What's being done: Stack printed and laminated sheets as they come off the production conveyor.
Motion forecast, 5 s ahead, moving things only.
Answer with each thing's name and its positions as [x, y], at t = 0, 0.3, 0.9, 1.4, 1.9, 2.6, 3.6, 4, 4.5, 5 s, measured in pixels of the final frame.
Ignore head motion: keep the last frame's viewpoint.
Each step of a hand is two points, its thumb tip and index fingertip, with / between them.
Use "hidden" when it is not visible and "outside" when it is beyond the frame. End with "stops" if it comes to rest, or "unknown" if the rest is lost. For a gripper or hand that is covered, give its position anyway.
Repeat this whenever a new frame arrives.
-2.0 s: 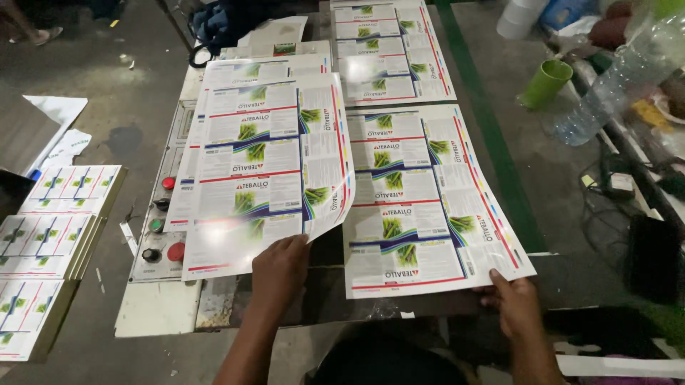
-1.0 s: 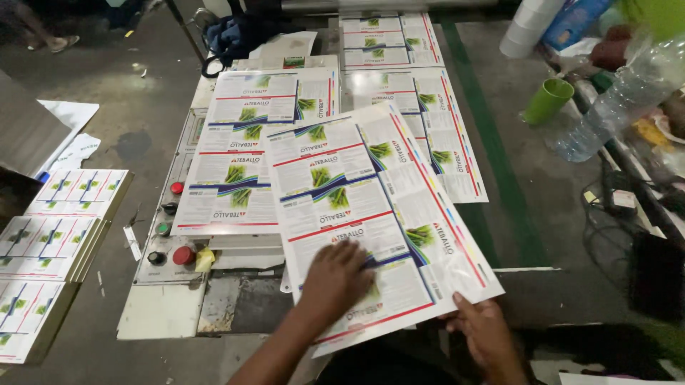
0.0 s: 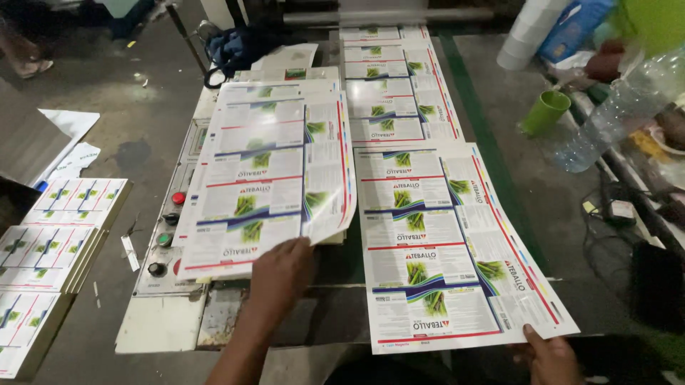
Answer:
printed label sheet: [447, 241] [434, 223] [381, 45] [381, 45] [381, 45] [381, 45] [381, 45] [381, 45] [381, 45] hidden
printed label sheet: [273, 180] [276, 189] [306, 218] [363, 234] [437, 231] [424, 215] [401, 134] stops
printed label sheet: hidden hidden [252, 153] [252, 153] [252, 153] [268, 182] [349, 235] [412, 231] [431, 229] [422, 207]
printed label sheet: hidden hidden hidden hidden hidden hidden [259, 154] [259, 154] [266, 169] [268, 178]
left hand: [307, 250]/[305, 243] [317, 265]/[314, 262] [362, 302]/[359, 290] [364, 290]/[359, 268] [316, 262]/[299, 232] [315, 257]/[311, 254] [384, 301]/[378, 284] [317, 254]/[295, 225] [300, 248]/[297, 239] [311, 258]/[309, 251]
right hand: [528, 325]/[528, 314] [498, 304]/[497, 296] [444, 298]/[441, 285] [457, 302]/[455, 291] [520, 320]/[523, 309] [498, 293]/[500, 285] [446, 304]/[442, 292] [501, 308]/[500, 299] [509, 313]/[508, 306] [484, 285]/[481, 280]

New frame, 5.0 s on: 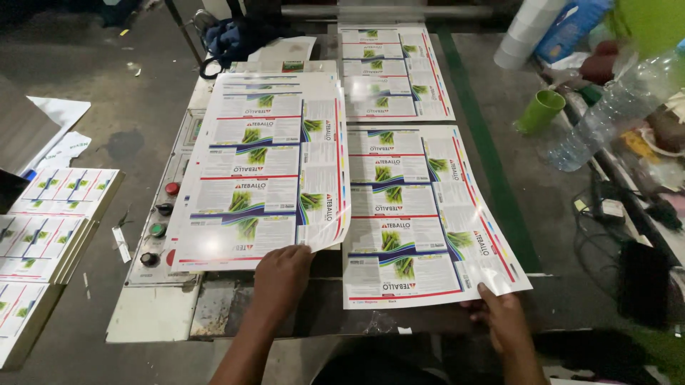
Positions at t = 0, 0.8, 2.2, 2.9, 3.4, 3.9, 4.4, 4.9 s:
printed label sheet: [423, 209] [413, 158] [348, 42] [348, 42] [348, 42] [348, 42] [348, 42] hidden
printed label sheet: [268, 176] [269, 168] [281, 201] [404, 181] [398, 131] [347, 103] stops
printed label sheet: hidden hidden [243, 154] [253, 168] [250, 175] [253, 186] [328, 234] [436, 213]
printed label sheet: hidden hidden hidden hidden hidden hidden [251, 190] [276, 185]
left hand: [309, 258]/[308, 251] [309, 259]/[307, 250] [389, 308]/[387, 284] [308, 259]/[295, 230] [293, 258]/[291, 256] [295, 241]/[295, 233] [366, 302]/[362, 279] [296, 268]/[289, 249]
right hand: [480, 286]/[477, 281] [458, 221]/[455, 217] [401, 274]/[396, 264] [492, 248]/[490, 242] [462, 180]/[456, 180] [408, 274]/[402, 261] [444, 285]/[436, 277] [518, 281]/[515, 275]

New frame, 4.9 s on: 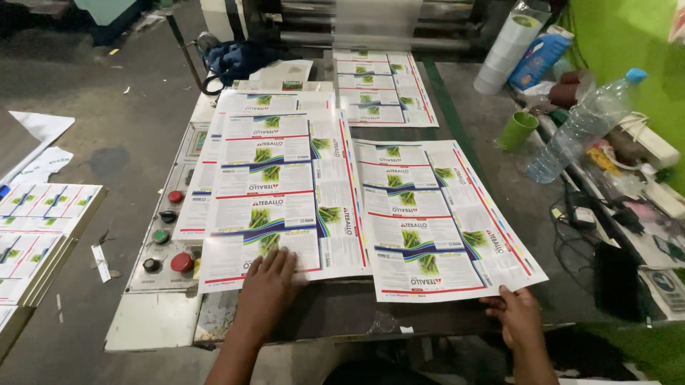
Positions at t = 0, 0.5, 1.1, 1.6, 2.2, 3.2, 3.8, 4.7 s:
printed label sheet: [437, 214] [417, 172] [381, 53] [381, 53] [381, 53] [381, 53] [381, 53] hidden
printed label sheet: [285, 192] [268, 179] [299, 194] [382, 202] [423, 203] [399, 90] stops
printed label sheet: hidden hidden [248, 131] [248, 131] [276, 149] [337, 208] [434, 227] [425, 190]
printed label sheet: hidden hidden hidden hidden hidden [263, 150] [263, 150] [296, 157]
left hand: [297, 276]/[290, 258] [253, 268]/[254, 247] [321, 284]/[323, 268] [377, 283]/[376, 261] [303, 238]/[301, 217] [391, 311]/[387, 286] [319, 256]/[291, 217] [302, 245]/[296, 236]
right hand: [502, 287]/[498, 281] [470, 230]/[467, 226] [418, 224]/[415, 215] [456, 278]/[452, 270] [479, 283]/[476, 280] [403, 298]/[398, 284] [511, 310]/[512, 303] [472, 260]/[470, 256]

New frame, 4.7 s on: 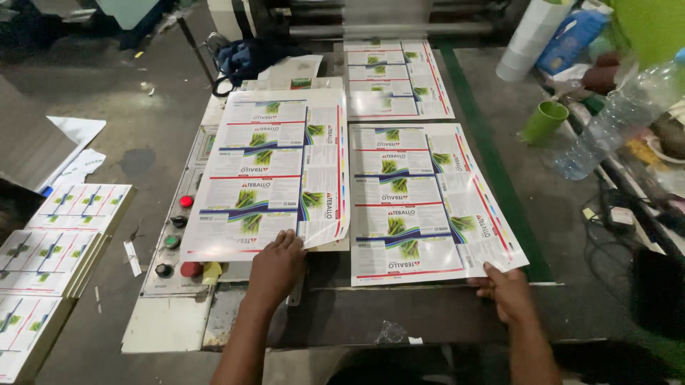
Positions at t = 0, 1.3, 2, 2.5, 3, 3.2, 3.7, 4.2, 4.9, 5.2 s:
printed label sheet: [426, 198] [401, 47] [401, 47] [401, 47] [401, 47] [401, 47] [401, 47] [401, 47] hidden hidden
printed label sheet: [273, 174] [317, 289] [435, 185] [445, 136] [438, 83] outside stops
printed label sheet: hidden [258, 164] [258, 164] [283, 153] [287, 140] [298, 132] [358, 151] [440, 143] [447, 93] outside
printed label sheet: hidden hidden hidden hidden hidden hidden [298, 89] [298, 89] [328, 72] [331, 54]
left hand: [301, 253]/[297, 244] [396, 362]/[393, 334] [332, 252]/[326, 230] [322, 245]/[322, 234] [317, 229]/[316, 221] [338, 227]/[337, 214] [386, 255]/[384, 243] [333, 251]/[319, 218] [323, 217]/[322, 213] [324, 219]/[323, 214]
right hand: [487, 265]/[484, 260] [417, 321]/[409, 312] [503, 286]/[501, 279] [472, 277]/[468, 273] [450, 211]/[449, 209] [431, 244]/[427, 240] [429, 258]/[422, 262] [504, 270]/[500, 268] [476, 246]/[471, 245] [467, 226]/[463, 222]

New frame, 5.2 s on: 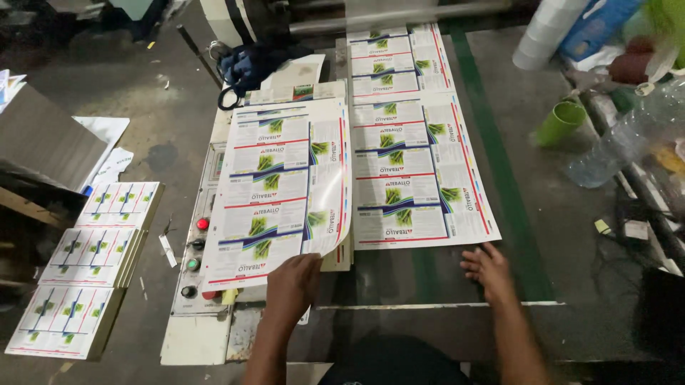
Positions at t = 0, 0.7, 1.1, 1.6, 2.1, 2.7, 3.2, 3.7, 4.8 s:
printed label sheet: [278, 196] [351, 233] [426, 220] [441, 219] [428, 186] [428, 150] stops
printed label sheet: hidden [273, 187] [273, 187] [285, 184] [290, 199] [317, 200] [380, 239] [464, 238] [414, 159]
printed label sheet: hidden hidden hidden hidden hidden hidden [280, 203] [284, 189] [275, 199]
left hand: [319, 266]/[318, 259] [383, 292]/[380, 274] [333, 279]/[317, 243] [315, 254]/[313, 253] [321, 268]/[320, 264] [376, 275]/[376, 266] [374, 291]/[372, 276] [307, 281]/[305, 266] [310, 276]/[308, 270]
right hand: [477, 248]/[475, 240] [447, 287]/[441, 284] [517, 286]/[514, 281] [529, 301]/[527, 297] [493, 256]/[491, 252] [433, 285]/[429, 269] [466, 290]/[460, 289] [532, 320]/[531, 312] [467, 213]/[461, 211]

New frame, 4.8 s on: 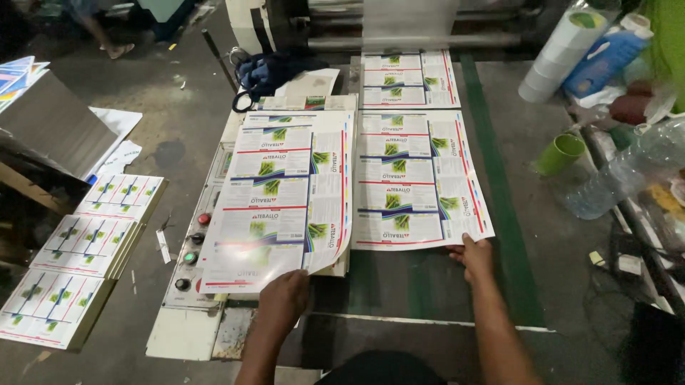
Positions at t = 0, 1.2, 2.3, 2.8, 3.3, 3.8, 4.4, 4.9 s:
printed label sheet: [417, 176] [393, 93] [393, 93] [393, 93] [393, 93] hidden hidden hidden
printed label sheet: [280, 201] [411, 228] [391, 104] stops
printed label sheet: hidden [277, 190] [282, 198] [347, 229] [430, 223] [430, 230] [413, 191] [398, 158]
printed label sheet: hidden hidden hidden [264, 187] [264, 187] [283, 190] [278, 201] [311, 232]
left hand: [305, 283]/[304, 277] [337, 287]/[316, 248] [325, 277]/[324, 269] [386, 308]/[386, 295] [325, 282]/[312, 253] [313, 261]/[315, 253] [323, 274]/[323, 266] [382, 307]/[382, 301]
right hand: [464, 234]/[459, 232] [495, 298]/[502, 279] [452, 272]/[453, 265] [430, 296]/[422, 292] [500, 311]/[495, 308] [501, 326]/[498, 324] [481, 262]/[479, 259] [414, 313]/[406, 296]

